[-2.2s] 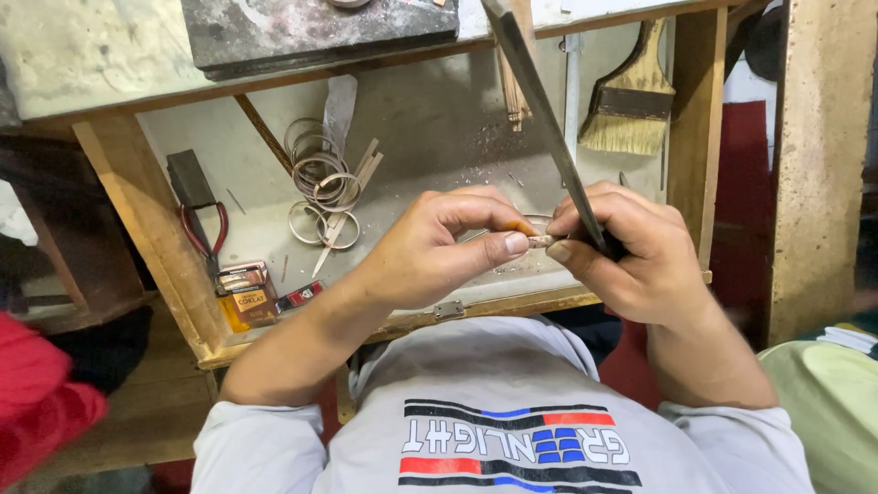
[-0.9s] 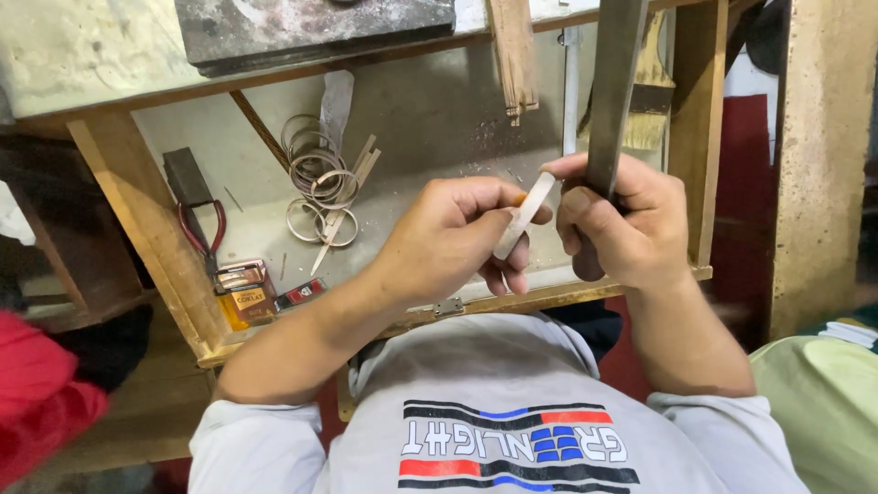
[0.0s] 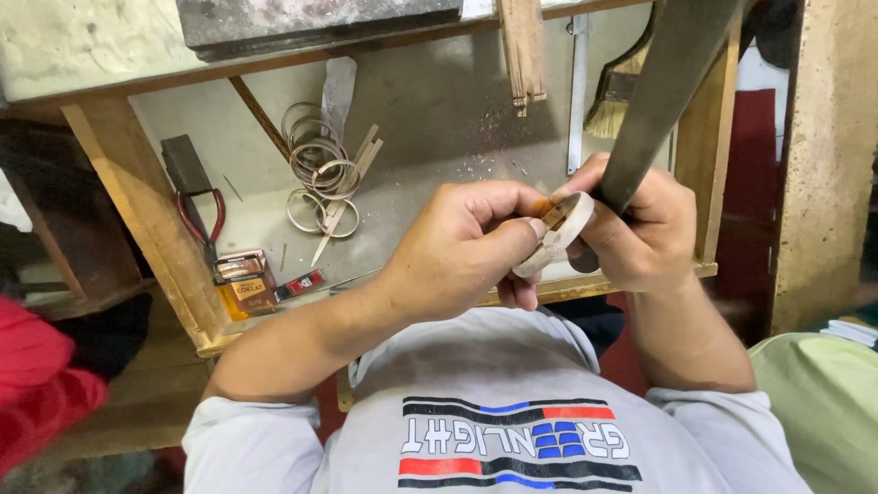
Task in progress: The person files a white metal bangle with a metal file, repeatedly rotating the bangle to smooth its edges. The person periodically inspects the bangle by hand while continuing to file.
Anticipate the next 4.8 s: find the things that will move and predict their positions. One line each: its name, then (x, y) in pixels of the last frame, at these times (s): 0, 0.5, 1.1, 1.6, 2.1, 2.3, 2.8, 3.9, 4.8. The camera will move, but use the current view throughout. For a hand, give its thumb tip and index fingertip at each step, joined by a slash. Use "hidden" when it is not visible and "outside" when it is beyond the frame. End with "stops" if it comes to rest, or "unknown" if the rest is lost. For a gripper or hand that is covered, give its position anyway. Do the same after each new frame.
white metal bangle: (553, 235) (553, 233) (550, 233) (548, 226) (532, 154) (530, 113) (525, 97) stops
large flat metal file with dark handle: (656, 110) (653, 111) (649, 113) (649, 108) (608, 110) (588, 84) (535, 155) (534, 114) (535, 105)
left hand: (534, 230)/(564, 233) (530, 232)/(564, 232) (528, 233)/(561, 234) (526, 228)/(563, 226) (510, 152)/(513, 134) (507, 122)/(505, 113) stops
right hand: (567, 201)/(558, 206) (571, 202)/(563, 202) (566, 205)/(559, 201) (570, 199)/(565, 193) (558, 153)/(569, 148) (548, 96)/(561, 107) (533, 219)/(549, 171) (530, 159)/(551, 102) (530, 156)/(551, 100)

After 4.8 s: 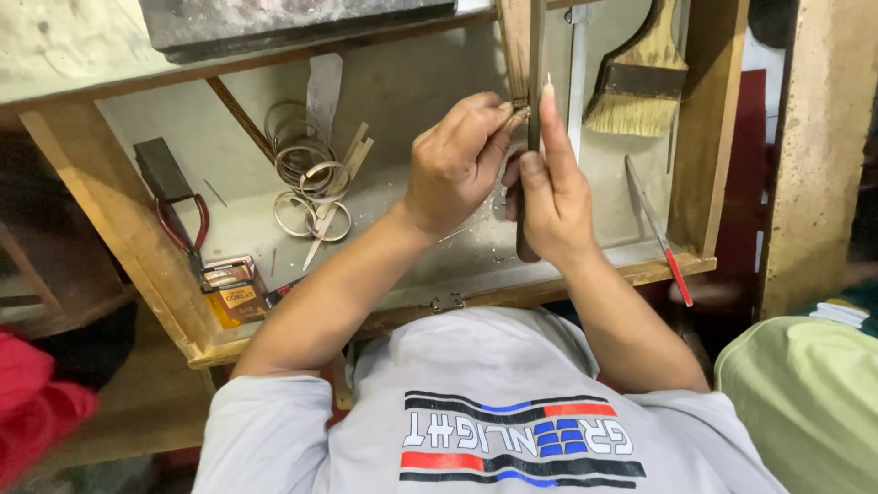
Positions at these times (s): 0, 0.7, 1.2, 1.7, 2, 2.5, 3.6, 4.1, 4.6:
white metal bangle: (521, 100) (525, 99) (526, 104) (526, 99) (524, 101) (526, 97) (570, 246) (563, 259) (565, 267)
large flat metal file with dark handle: (535, 103) (537, 110) (559, 160) (535, 103) (535, 155) (592, 102) (700, 157) (664, 171) (685, 209)
left hand: (512, 124)/(505, 119) (518, 117)/(511, 120) (519, 120)/(514, 119) (517, 119)/(510, 119) (518, 124)/(505, 124) (514, 125)/(505, 121) (538, 221)/(542, 218) (546, 275)/(554, 270) (548, 284)/(562, 281)
right hand: (530, 157)/(553, 98) (535, 171)/(547, 114) (552, 224)/(567, 176) (536, 157)/(551, 97) (532, 217)/(547, 165) (571, 156)/(622, 97) (625, 234)/(603, 208) (588, 267)/(596, 255) (594, 277)/(594, 264)

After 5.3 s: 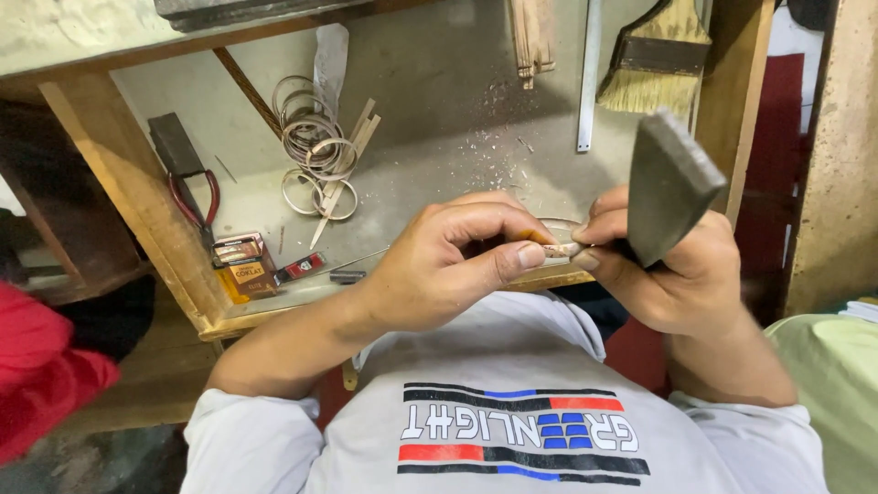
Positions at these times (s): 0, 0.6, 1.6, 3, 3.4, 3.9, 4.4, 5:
white metal bangle: (560, 239) (547, 230) (516, 192) (541, 237) (540, 237) (539, 237) (534, 225) (518, 186)
large flat metal file with dark handle: (665, 195) (591, 201) (612, 101) (658, 114) (654, 115) (646, 115) (632, 109) (605, 126)
left hand: (540, 254)/(555, 248) (534, 254)/(549, 243) (525, 188)/(546, 204) (529, 227)/(555, 235) (527, 229)/(555, 234) (529, 227)/(553, 235) (522, 222)/(544, 233) (534, 162)/(549, 140)
right hand: (589, 254)/(588, 236) (576, 237)/(573, 229) (568, 178)/(549, 158) (571, 211)/(556, 193) (567, 211)/(556, 196) (562, 207)/(553, 197) (559, 207)/(555, 191) (553, 180)/(543, 176)

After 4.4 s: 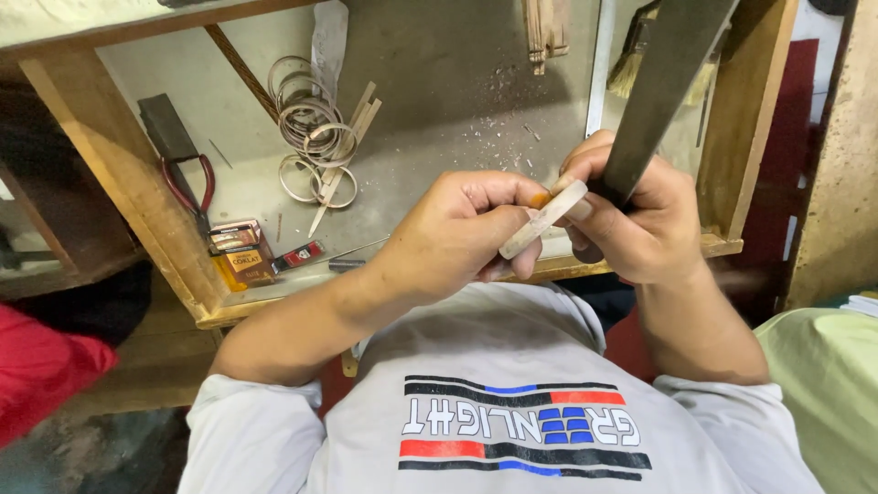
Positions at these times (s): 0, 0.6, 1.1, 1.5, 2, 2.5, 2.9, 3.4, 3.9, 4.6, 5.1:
white metal bangle: (543, 220) (527, 178) (548, 65) (543, 58) stops
large flat metal file with dark handle: (653, 99) (621, 115) (621, 55) (568, 113) (554, 123) (557, 95) (553, 120) (556, 122) (554, 117) (555, 79) (556, 82)
left hand: (531, 216)/(554, 229) (546, 153)/(562, 130) (526, 84)/(520, 70) (525, 76)/(520, 73) stops
right hand: (570, 201)/(567, 185) (564, 172)/(553, 167) (567, 63)/(579, 64) (551, 182)/(580, 126) (543, 187)/(567, 130) (548, 152)/(574, 89) (545, 186)/(570, 127) (546, 190)/(570, 130) (547, 185)/(571, 127) (546, 126)/(575, 50) (545, 126)/(577, 57)

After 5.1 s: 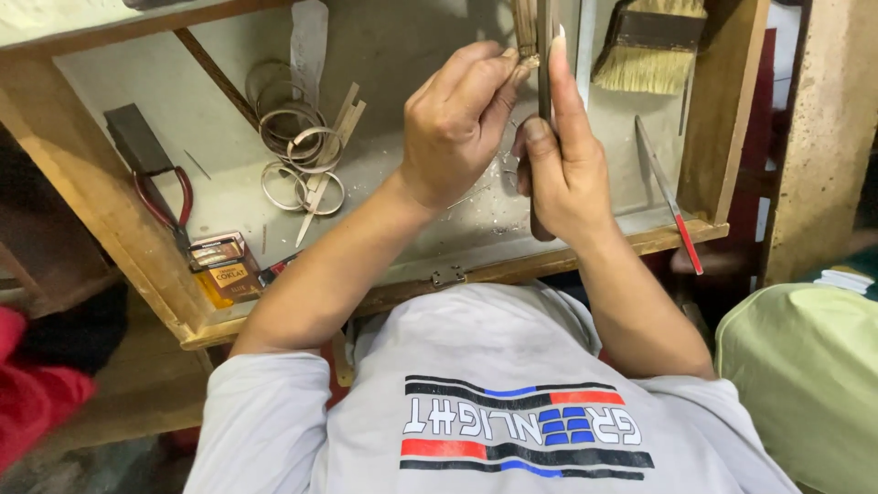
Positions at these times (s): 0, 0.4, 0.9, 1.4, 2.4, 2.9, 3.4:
white metal bangle: (532, 51) (539, 49) (575, 174) (575, 193) (578, 259) stops
large flat metal file with dark handle: (543, 77) (592, 204) (617, 151) stops
left hand: (520, 74)/(514, 69) (521, 77)/(514, 70) (544, 179)/(540, 164) (550, 188)/(560, 196) (555, 272)/(571, 264) (556, 275)/(574, 266) (558, 279)/(577, 266)
right hand: (534, 122)/(564, 52) (592, 264)/(608, 208) (626, 225)/(635, 170) (613, 223)/(637, 173) (607, 276)/(609, 247) stops

